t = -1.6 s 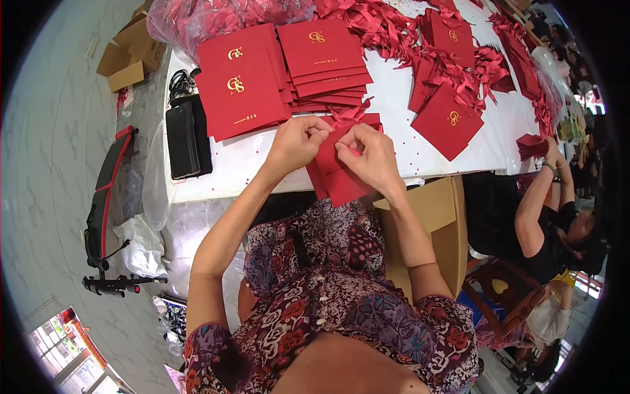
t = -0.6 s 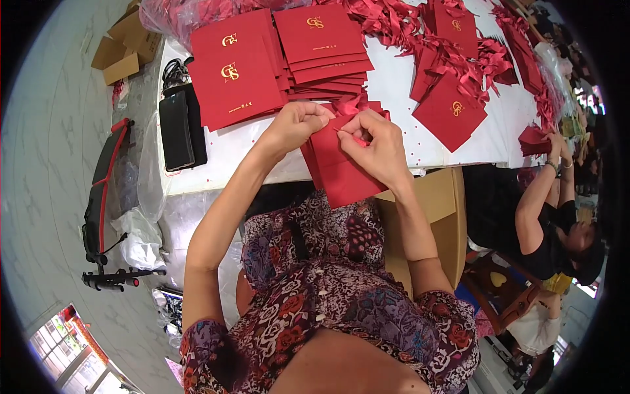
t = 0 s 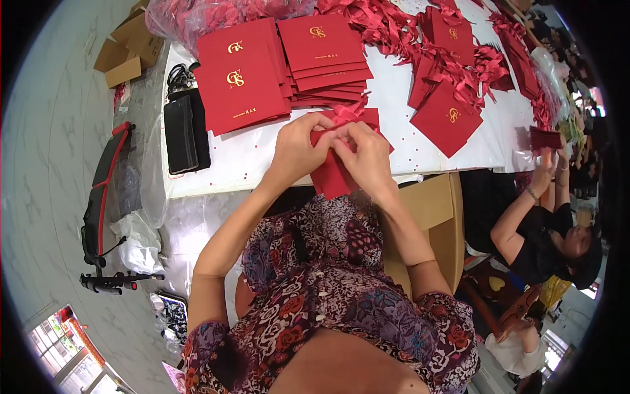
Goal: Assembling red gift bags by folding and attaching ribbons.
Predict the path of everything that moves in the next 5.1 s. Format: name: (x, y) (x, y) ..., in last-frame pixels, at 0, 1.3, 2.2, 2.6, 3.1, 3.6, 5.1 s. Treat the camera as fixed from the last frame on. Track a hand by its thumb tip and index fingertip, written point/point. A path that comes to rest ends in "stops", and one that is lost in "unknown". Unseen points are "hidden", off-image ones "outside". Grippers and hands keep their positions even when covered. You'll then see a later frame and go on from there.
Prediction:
red paper gift bag with gold logo: (342, 163) (336, 162) (340, 163) (351, 144) (360, 151) (357, 157) (442, 114)
red satin ribbon: (345, 118) (341, 140) (350, 151) (357, 127) (371, 121) (371, 130) (464, 100)
left hand: (332, 131)/(329, 125) (328, 127)/(317, 123) (340, 119)/(337, 114) (344, 137)/(327, 98) (348, 145)/(339, 107) (351, 148)/(346, 112) (345, 153)/(333, 114)
right hand: (336, 139)/(340, 132) (352, 105)/(353, 106) (345, 112)/(347, 113) (381, 85)/(380, 93) (392, 80)/(388, 85) (356, 117)/(358, 123) (428, 120)/(455, 107)

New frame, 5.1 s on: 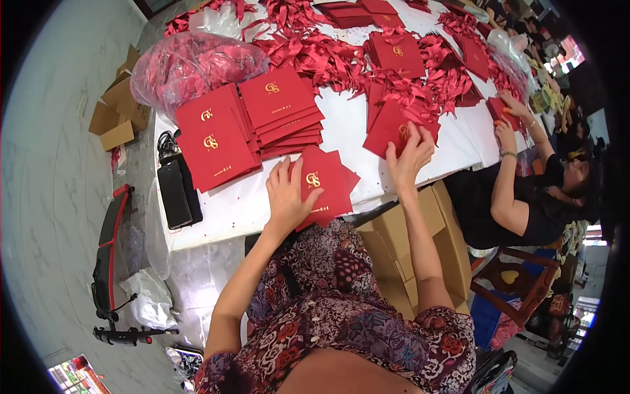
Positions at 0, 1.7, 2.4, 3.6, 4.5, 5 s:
red paper gift bag with gold logo: (315, 187) (308, 190) (313, 191) (304, 204) (307, 206) (303, 199)
red satin ribbon: hidden (333, 152) (343, 157) (334, 166) (333, 179) (335, 181)
left hand: (320, 191)/(302, 158) (325, 180)/(321, 170) (319, 177)/(313, 158) (311, 180)/(305, 173) (315, 180)/(307, 176) (308, 165)/(302, 157)
right hand: (392, 142)/(413, 123) (336, 160)/(338, 156) (340, 183)/(343, 178) (323, 170)/(324, 164) (333, 144)/(335, 144) (339, 185)/(346, 182)

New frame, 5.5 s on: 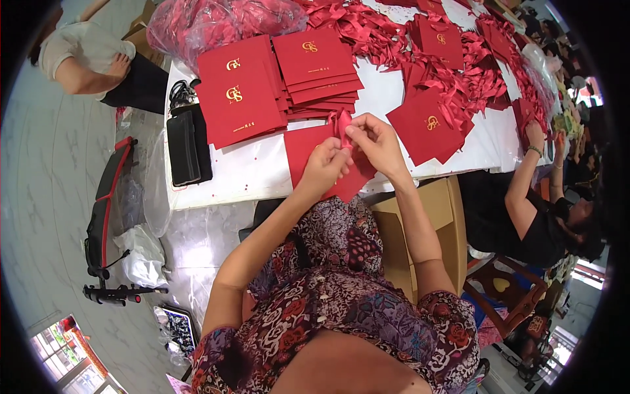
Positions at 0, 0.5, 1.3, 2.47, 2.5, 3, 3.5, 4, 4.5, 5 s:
red paper gift bag with gold logo: (317, 161) (317, 161) (328, 166) (330, 168) (330, 168) (337, 170) (338, 173) (332, 179) stops
red satin ribbon: (342, 128) (330, 130) (311, 131) (327, 124) (328, 124) (326, 157) (342, 160) (336, 160) (338, 163) (344, 163)
left hand: (348, 149)/(347, 149) (331, 144)/(337, 143) (317, 161)/(303, 137) (312, 146)/(309, 143) (313, 146)/(309, 143) (321, 148)/(317, 142) (326, 150)/(324, 146) (323, 136)/(311, 133) (322, 129)/(314, 128) (329, 129)/(326, 129)
right hand: (350, 128)/(350, 130) (348, 136)/(346, 129) (333, 141)/(338, 138) (317, 152)/(324, 149) (317, 152)/(323, 147) (331, 135)/(332, 135) (325, 122)/(328, 125) (331, 122)/(343, 123) (333, 126)/(336, 127) (335, 124)/(334, 125)

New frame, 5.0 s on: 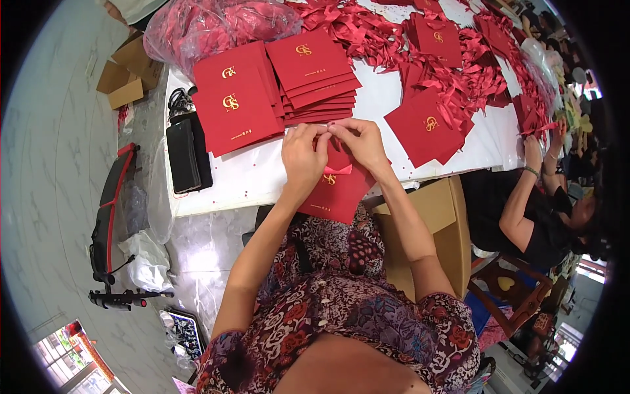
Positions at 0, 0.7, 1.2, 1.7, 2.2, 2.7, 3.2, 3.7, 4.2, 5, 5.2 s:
red paper gift bag with gold logo: (330, 185) (328, 156) (323, 151) (326, 163) (323, 164) (323, 164) (332, 171) (330, 173) (331, 176) (336, 176) (340, 177)
red satin ribbon: (338, 169) (361, 130) (365, 103) (341, 114) stops
red satin ribbon: hidden hidden hidden (351, 59) (362, 85) (383, 135) (365, 125) (365, 125) (366, 130) (359, 162) (357, 152)
left hand: (326, 133)/(323, 133) (317, 159)/(309, 142) (320, 178)/(314, 154) (347, 202)/(342, 160) (349, 135)/(356, 115) (366, 147)/(369, 134) (335, 149)/(333, 127) (336, 148)/(337, 136) (333, 149)/(335, 141) (341, 158)/(338, 151) (343, 158)/(338, 150)
right hand: (331, 127)/(331, 128) (377, 106)/(368, 108) (379, 82)/(373, 85) (349, 65)/(355, 65) (377, 113)/(382, 110) (403, 125)/(399, 125) (356, 144)/(353, 136) (348, 146)/(351, 142) (342, 145)/(347, 141) (341, 130)/(342, 135) (356, 115)/(357, 117)

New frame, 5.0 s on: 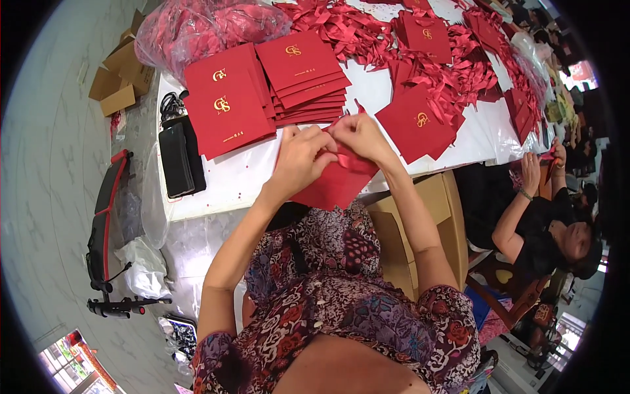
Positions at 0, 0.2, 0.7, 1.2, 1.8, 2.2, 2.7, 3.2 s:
red paper gift bag with gold logo: (330, 175) (334, 176) (312, 164) (312, 164) (314, 163) (318, 170) (319, 171) (323, 172)
red satin ribbon: (352, 161) (351, 151) (358, 159) (338, 155) (361, 136) (361, 135) (356, 138) (353, 134)
left hand: (334, 157)/(331, 151) (336, 157)/(331, 149) (345, 155)/(336, 138) (324, 167)/(327, 170) (301, 165)/(286, 149) (310, 154)/(299, 135) (305, 149)/(305, 143) (305, 149)/(306, 144)
right hand: (334, 130)/(335, 135) (348, 115)/(350, 116) (347, 149)/(350, 149) (358, 131)/(363, 119) (330, 157)/(332, 152) (322, 152)/(327, 149) (315, 152)/(322, 151) (314, 153)/(320, 151)

